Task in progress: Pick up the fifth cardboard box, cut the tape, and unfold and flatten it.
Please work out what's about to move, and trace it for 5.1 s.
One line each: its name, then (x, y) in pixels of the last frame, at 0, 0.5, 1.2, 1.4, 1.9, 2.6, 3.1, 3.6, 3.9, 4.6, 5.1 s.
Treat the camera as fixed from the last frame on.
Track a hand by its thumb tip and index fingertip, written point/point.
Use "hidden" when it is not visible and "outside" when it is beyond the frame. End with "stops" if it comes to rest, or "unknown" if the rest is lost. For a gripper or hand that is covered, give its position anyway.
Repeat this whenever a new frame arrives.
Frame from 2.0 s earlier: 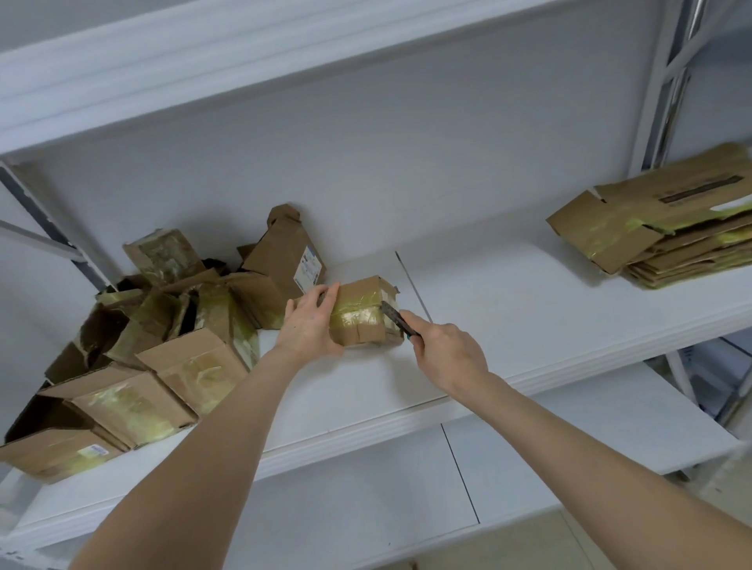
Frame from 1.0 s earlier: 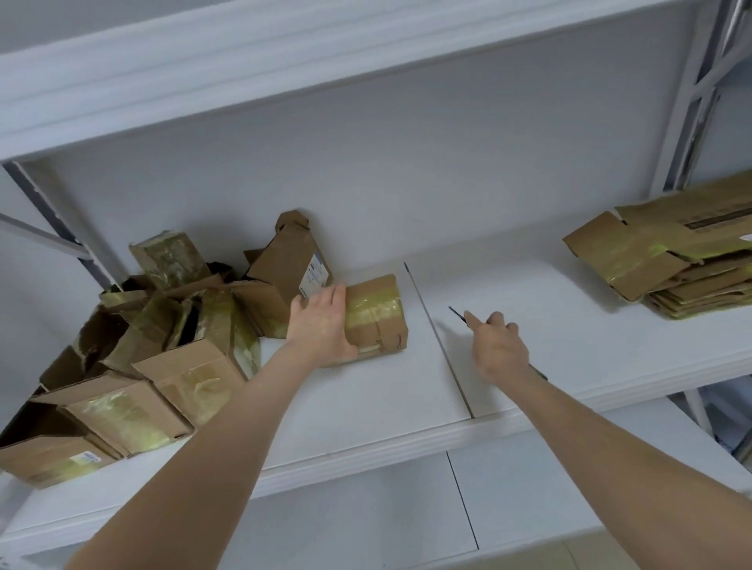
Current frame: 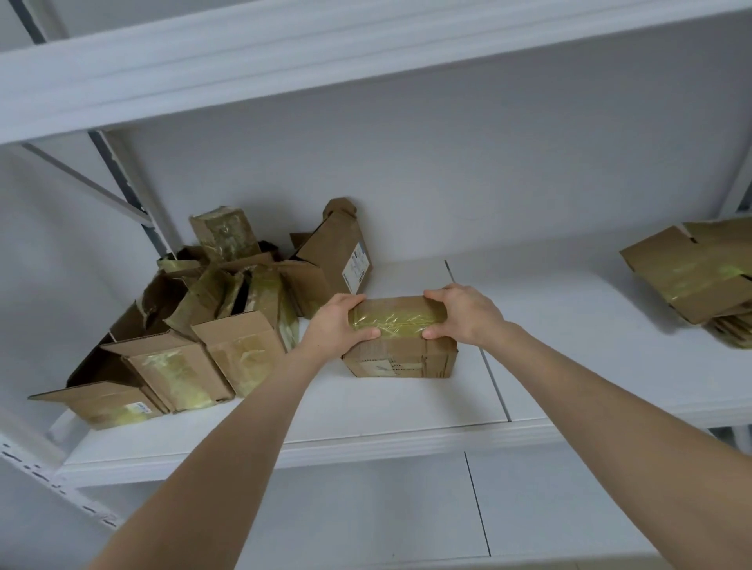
small taped cardboard box: (399, 336) (399, 328) (403, 323) (410, 321) (426, 317) (437, 319) (421, 307) (401, 315) (404, 315) (396, 302) (431, 310)
left hand: (380, 331)/(363, 292) (391, 321)/(372, 330) (406, 314)/(366, 318) (410, 318)/(368, 311) (420, 317)/(377, 295) (414, 308)/(384, 271) (376, 296)/(378, 298) (373, 302)/(357, 243) (359, 282)/(352, 269) (325, 282)/(330, 283) (349, 312)/(360, 295)
right hand: (420, 331)/(423, 287) (407, 334)/(429, 298) (424, 313)/(443, 298) (423, 329)/(448, 301) (480, 309)/(471, 299) (466, 302)/(467, 301) (465, 298)/(458, 293) (433, 288)/(427, 288) (452, 286)/(465, 267) (475, 304)/(456, 304) (464, 308)/(450, 321)

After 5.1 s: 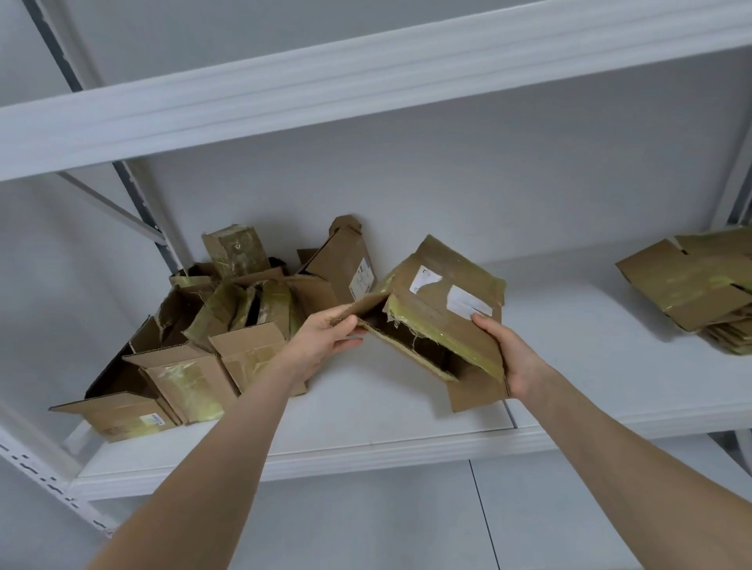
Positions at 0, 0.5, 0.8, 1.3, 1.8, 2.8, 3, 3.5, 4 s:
small taped cardboard box: (437, 320) (414, 326) (412, 340) (411, 377) stops
left hand: (359, 322)/(369, 306) (370, 314)/(345, 312) (365, 338)/(350, 336) (415, 382)/(397, 349) (403, 377)/(395, 354) (403, 381)/(390, 357) (404, 385)/(390, 359) (401, 384)/(390, 358) (399, 364)/(389, 342)
right hand: (469, 317)/(455, 331) (454, 341)/(447, 331) (457, 338)/(471, 335) (448, 367)/(469, 351) (411, 361)/(412, 341) (412, 360)/(414, 340) (412, 370)/(415, 349) (407, 384)/(413, 359) (413, 381)/(415, 360)

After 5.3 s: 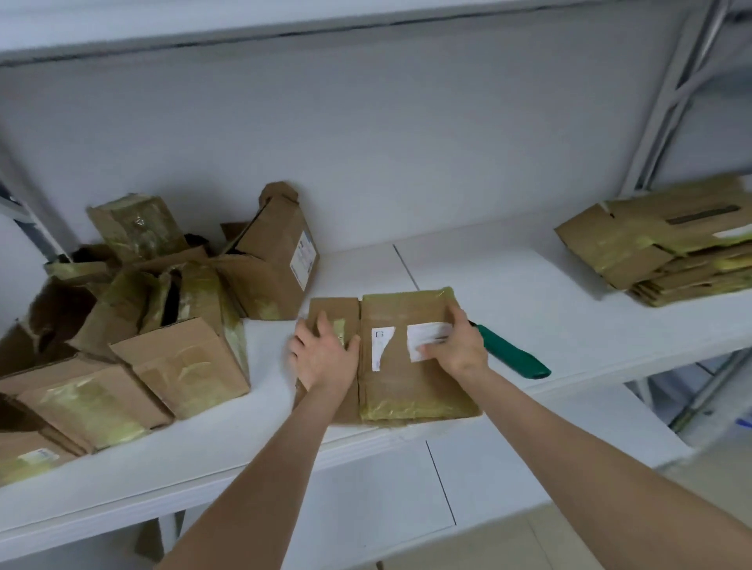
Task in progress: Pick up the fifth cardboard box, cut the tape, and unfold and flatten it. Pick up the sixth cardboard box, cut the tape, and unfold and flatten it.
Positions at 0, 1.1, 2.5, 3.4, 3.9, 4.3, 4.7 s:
small taped cardboard box: (390, 356) (634, 192) (633, 209) stops
larger cardboard box with white label: (270, 256) (270, 256) (270, 256) (281, 256) (332, 268) (363, 314) (360, 325)
left hand: (355, 335)/(317, 313) (646, 184)/(621, 186) (507, 307)/(476, 268) (272, 249)/(240, 243) (281, 222)/(274, 231) (281, 276)/(283, 278) (298, 344)/(258, 321)
right hand: (419, 347)/(451, 303) outside (542, 285)/(528, 256) (314, 293)/(330, 268) (377, 273)/(422, 263) (418, 300)/(427, 311) (409, 317)/(418, 327)

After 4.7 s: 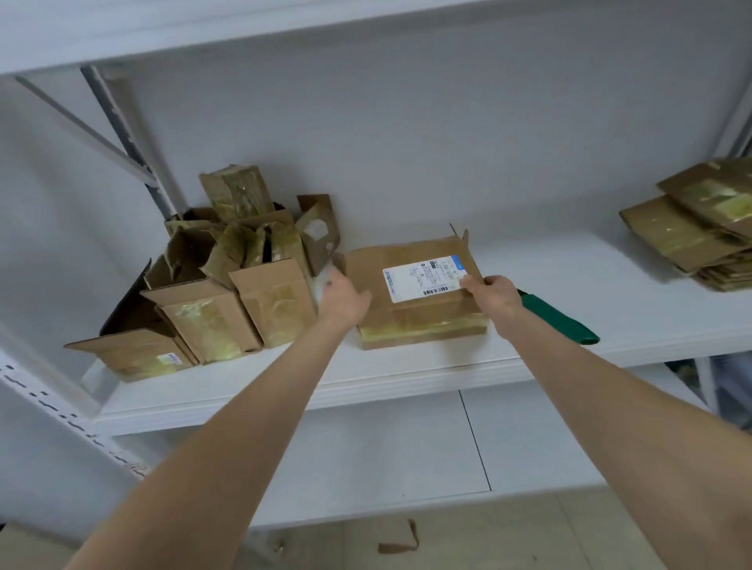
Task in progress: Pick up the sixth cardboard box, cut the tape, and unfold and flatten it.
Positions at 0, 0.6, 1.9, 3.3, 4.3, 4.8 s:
green utility knife: (550, 314) hidden (509, 263) (436, 240) (435, 248) (459, 253)
larger cardboard box with white label: (414, 291) (410, 277) (398, 287) (426, 299) (423, 296) (420, 284)
left hand: (366, 290)/(333, 270) (377, 253)/(345, 224) (432, 286)/(405, 228) (390, 299)/(353, 237) (390, 301)/(358, 240) (386, 298)/(354, 232)
right hand: (464, 275)/(471, 287) (461, 231)/(467, 251) (504, 257)/(506, 254) (436, 240)/(421, 228) (411, 258)/(389, 244) (443, 264)/(410, 247)

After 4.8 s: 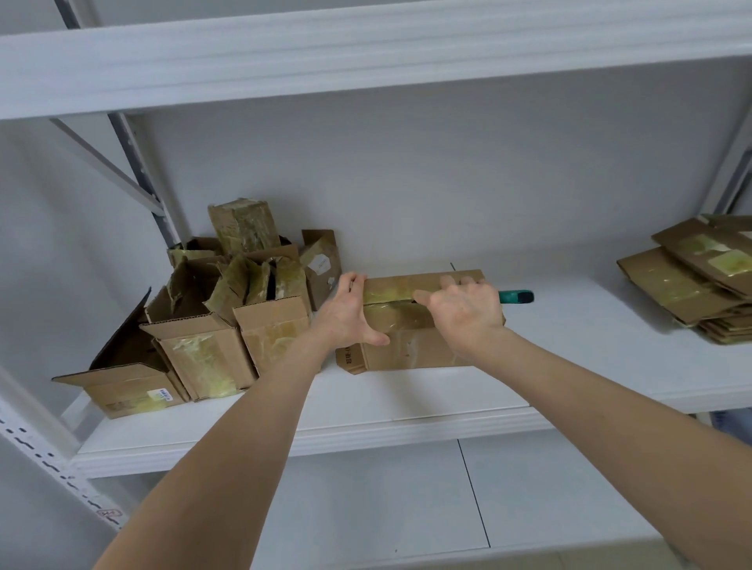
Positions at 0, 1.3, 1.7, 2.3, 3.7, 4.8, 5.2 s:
green utility knife: (468, 299) (458, 327) (476, 327) (473, 317) (528, 293) (496, 276) (519, 277)
left hand: (391, 340)/(361, 271) (387, 355)/(367, 282) (386, 352)/(369, 278) (387, 349)/(368, 277) (392, 338)/(381, 276) (410, 331)/(402, 274) (410, 328)/(405, 276)
right hand: (451, 309)/(418, 290) (442, 338)/(402, 303) (461, 333)/(419, 304) (464, 335)/(421, 301) (509, 283)/(479, 283) (485, 269)/(443, 270) (511, 278)/(466, 272)

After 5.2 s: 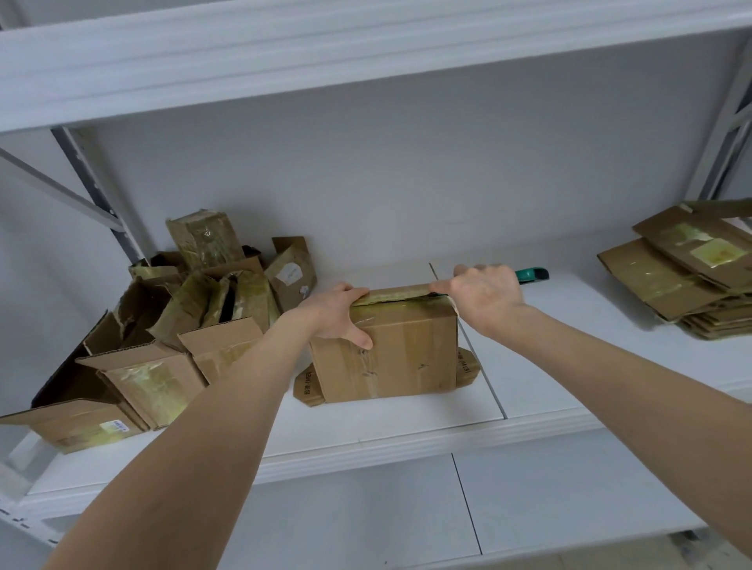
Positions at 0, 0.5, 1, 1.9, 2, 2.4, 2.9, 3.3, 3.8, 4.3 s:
green utility knife: (484, 283) (518, 287) (522, 336) (496, 333) (497, 341) (501, 354) (518, 374) (522, 349) (460, 346) (471, 354)
larger cardboard box with white label: (385, 346) (385, 346) (387, 344) (382, 329) (381, 329) (381, 329) (379, 330) (378, 329) (386, 349) (408, 358)
left hand: (373, 343)/(369, 285) (370, 350)/(365, 287) (414, 342)/(400, 279) (409, 351)/(401, 276) (408, 350)/(401, 277) (408, 350)/(401, 277) (409, 346)/(400, 275) (403, 345)/(398, 273) (395, 281)/(346, 270) (368, 310)/(406, 265)
right hand: (475, 285)/(430, 280) (501, 286)/(462, 281) (508, 319)/(486, 290) (490, 321)/(464, 292) (485, 326)/(461, 295) (487, 335)/(463, 304) (507, 364)/(472, 334) (507, 329)/(498, 296) (445, 318)/(446, 323) (415, 341)/(444, 317)

